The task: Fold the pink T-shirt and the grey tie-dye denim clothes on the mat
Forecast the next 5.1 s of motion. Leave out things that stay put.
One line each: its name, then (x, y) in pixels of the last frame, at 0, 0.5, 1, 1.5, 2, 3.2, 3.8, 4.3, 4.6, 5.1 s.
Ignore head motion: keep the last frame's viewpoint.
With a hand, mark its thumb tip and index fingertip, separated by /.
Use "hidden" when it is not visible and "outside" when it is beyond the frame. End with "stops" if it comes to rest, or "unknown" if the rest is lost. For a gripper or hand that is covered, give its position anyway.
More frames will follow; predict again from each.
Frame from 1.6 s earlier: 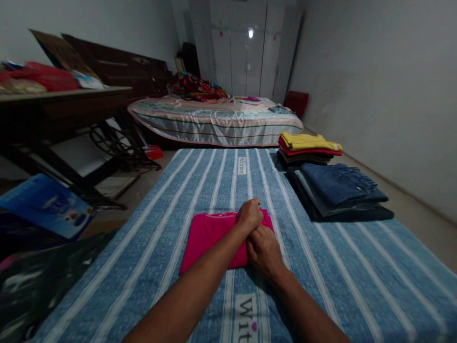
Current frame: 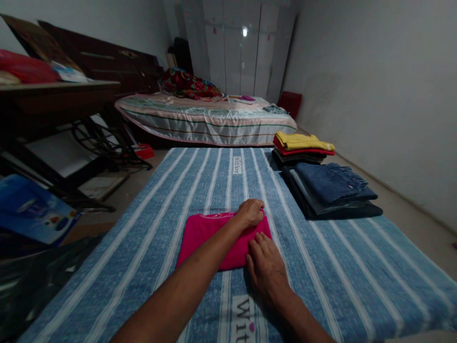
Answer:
right hand: (252, 256)/(248, 242) (252, 256)/(248, 242) (251, 256)/(248, 242) (252, 255)/(249, 242) (251, 255)/(248, 242) (250, 256)/(248, 242) (249, 256)/(248, 242) (249, 256)/(251, 236) (240, 269)/(252, 237) (240, 268)/(251, 239)

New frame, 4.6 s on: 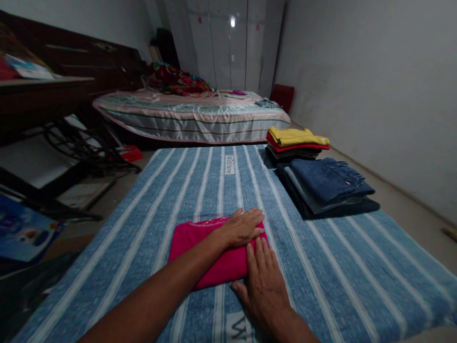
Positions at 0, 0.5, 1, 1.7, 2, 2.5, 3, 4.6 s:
left hand: (263, 232)/(266, 219) (260, 228)/(264, 214) (256, 232)/(260, 218) (175, 235)/(177, 231) (170, 247)/(170, 250) (177, 244)/(168, 251) (185, 242)/(177, 244) (184, 241)/(182, 237)
right hand: (235, 280)/(247, 245) (235, 280)/(246, 247) (234, 281)/(246, 247) (234, 279)/(246, 247) (235, 280)/(246, 248) (234, 281)/(246, 249) (234, 279)/(245, 246) (256, 225)/(259, 229)

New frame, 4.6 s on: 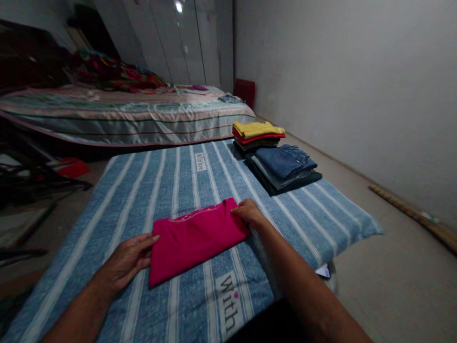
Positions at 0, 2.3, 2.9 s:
pink T-shirt: (199, 238) (229, 173) (255, 118)
left hand: (164, 240)/(161, 238) (204, 168)/(197, 162) (239, 117)/(238, 114)
right hand: (232, 212)/(235, 215) (254, 157)/(252, 153) (273, 116)/(276, 113)

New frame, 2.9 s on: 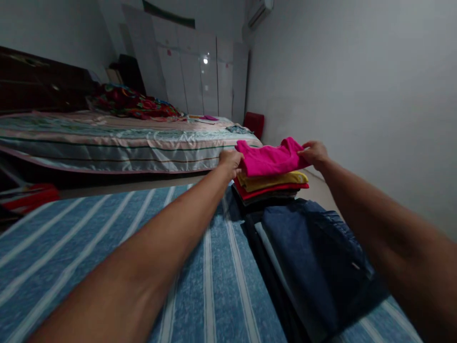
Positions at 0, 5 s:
pink T-shirt: (271, 158) (264, 216)
left hand: (248, 159)/(246, 154) outside

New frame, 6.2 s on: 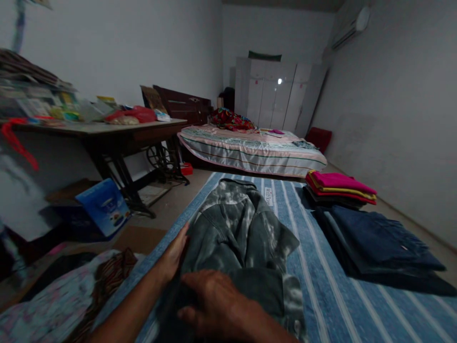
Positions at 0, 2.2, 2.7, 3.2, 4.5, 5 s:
grey tie-dye denim jacket: (236, 248) (246, 254) (252, 250) (256, 262) (256, 266) (259, 265)
right hand: (178, 324)/(180, 301) (303, 271)/(307, 266) (318, 229)/(316, 218) (324, 270)/(324, 262) stops

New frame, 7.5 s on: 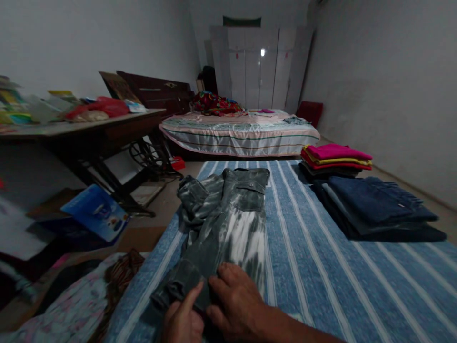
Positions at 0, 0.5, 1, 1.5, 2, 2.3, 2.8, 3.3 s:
grey tie-dye denim jacket: (225, 238) (225, 234) (229, 224) (233, 215) stops
right hand: (209, 314)/(208, 287) (231, 258)/(231, 257) (220, 269)/(215, 252) (217, 260)/(216, 256) (258, 194)/(255, 193) (256, 186)/(251, 186) (257, 188)/(253, 189) (258, 196)/(257, 197)

